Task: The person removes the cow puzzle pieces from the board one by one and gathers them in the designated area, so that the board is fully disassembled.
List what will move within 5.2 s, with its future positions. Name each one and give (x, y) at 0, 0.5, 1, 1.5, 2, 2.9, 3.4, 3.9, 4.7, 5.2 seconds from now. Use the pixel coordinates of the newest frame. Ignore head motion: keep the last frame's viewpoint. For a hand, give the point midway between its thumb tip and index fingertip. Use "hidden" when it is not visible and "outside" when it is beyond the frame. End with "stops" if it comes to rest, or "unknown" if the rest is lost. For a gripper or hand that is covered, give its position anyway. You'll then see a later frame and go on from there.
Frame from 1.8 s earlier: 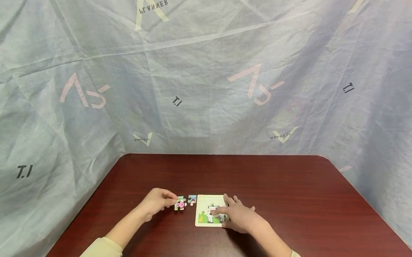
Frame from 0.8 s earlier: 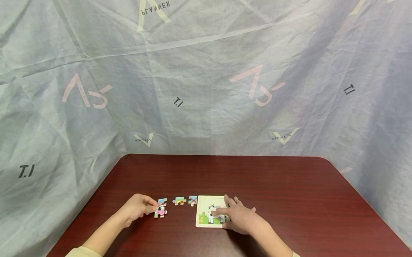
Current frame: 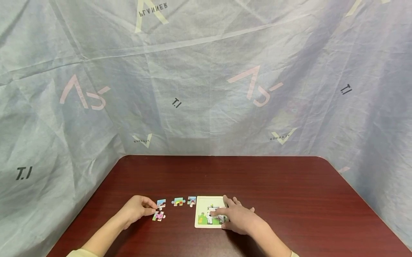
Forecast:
left hand: (158, 211) (163, 210) (172, 211) (186, 210) (202, 209) (211, 208) stops

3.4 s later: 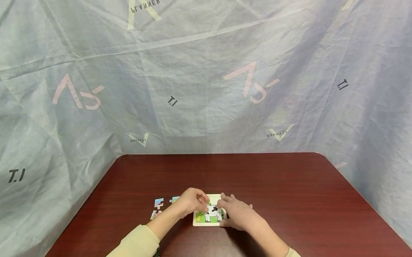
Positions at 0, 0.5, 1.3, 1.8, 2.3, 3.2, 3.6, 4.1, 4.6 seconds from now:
white cow-body center puzzle piece: (210, 209) (210, 209) (210, 208) (210, 208) (210, 207) (208, 205) (202, 206) (194, 206) (184, 208)
left hand: (211, 208) (211, 208) (211, 208) (211, 206) (211, 203) (208, 200) (203, 200) (195, 200) (185, 202)

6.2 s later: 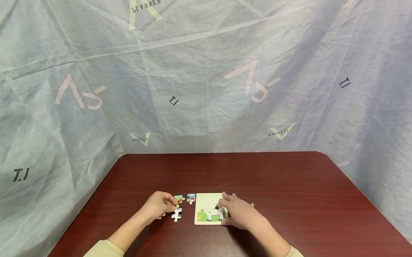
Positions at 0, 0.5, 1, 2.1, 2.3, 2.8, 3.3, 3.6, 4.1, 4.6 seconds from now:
left hand: (178, 208) (178, 207) (182, 206) (210, 208) (214, 209) (219, 209) (220, 210) (220, 210) (220, 209) (218, 206)
right hand: (223, 217) (223, 217) (223, 215) (224, 208) stops

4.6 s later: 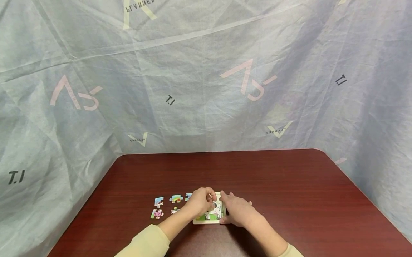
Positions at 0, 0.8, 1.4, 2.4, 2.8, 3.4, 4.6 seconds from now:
black-spotted cow-rump puzzle piece: (217, 206) (217, 205) (215, 203) (195, 206) (189, 208) (188, 211) hidden
left hand: (216, 205) (217, 204) (215, 202) (195, 202) (189, 206) (187, 208) (202, 212)

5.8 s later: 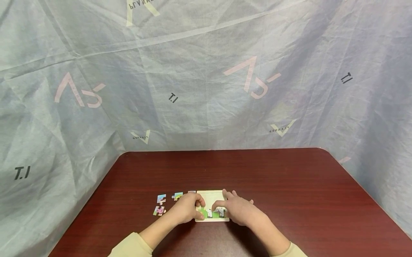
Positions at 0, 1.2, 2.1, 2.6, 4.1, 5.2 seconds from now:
green and yellow corner puzzle piece: (203, 213) (203, 213) (203, 212) (202, 213) (177, 216) (156, 223)
left hand: (206, 214) (206, 214) (205, 209) (205, 208) (180, 211) (159, 217)

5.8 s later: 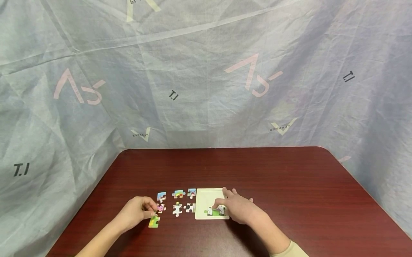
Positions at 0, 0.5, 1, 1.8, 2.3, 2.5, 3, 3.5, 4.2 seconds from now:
left hand: (158, 213) (170, 212) (189, 211) (210, 211) (213, 213) (213, 213) (213, 213) (212, 213) (212, 209)

